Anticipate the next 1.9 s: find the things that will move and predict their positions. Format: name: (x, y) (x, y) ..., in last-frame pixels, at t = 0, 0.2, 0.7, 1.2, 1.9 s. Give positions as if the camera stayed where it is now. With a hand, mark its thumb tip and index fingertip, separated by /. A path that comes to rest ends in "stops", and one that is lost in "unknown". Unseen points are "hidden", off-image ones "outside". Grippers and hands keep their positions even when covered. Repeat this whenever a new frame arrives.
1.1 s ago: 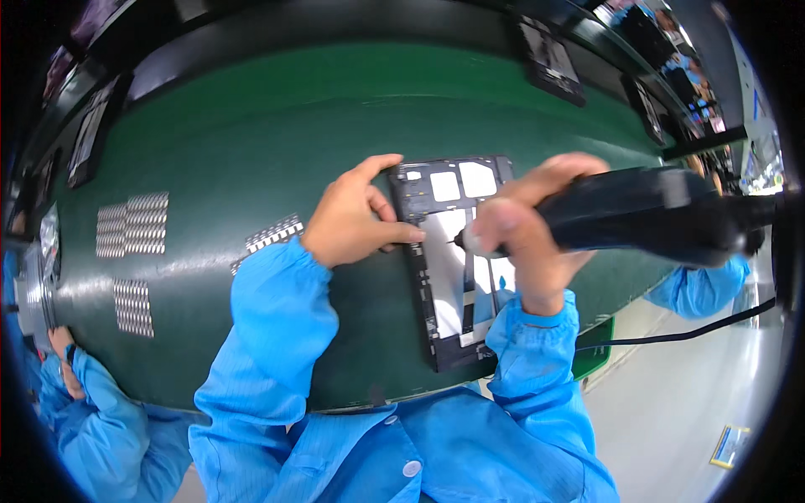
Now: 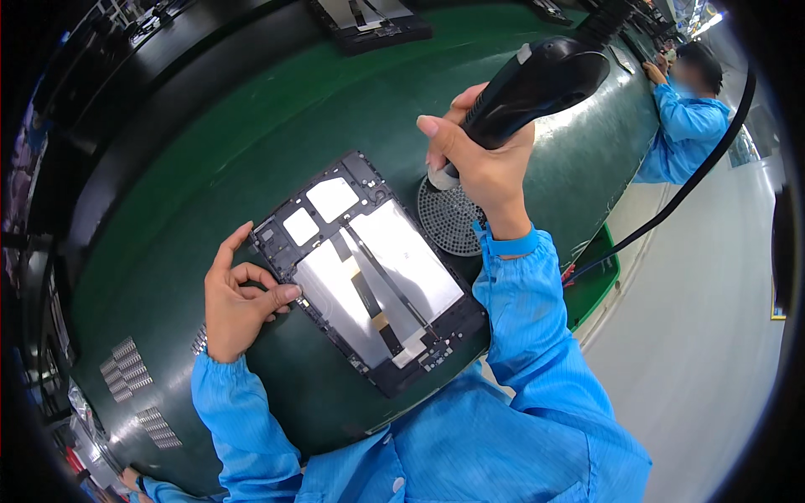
black electric screwdriver: (518, 96) (519, 96) (534, 143) (287, 216) (291, 225)
left hand: (296, 291)/(251, 228) (295, 290)/(251, 227) (298, 291)/(255, 228) (295, 276)/(267, 221) (277, 268)/(262, 227)
right hand: (425, 120)/(452, 104) (424, 121)/(451, 105) (392, 174)/(457, 108) (227, 295)/(219, 251) (237, 289)/(231, 249)

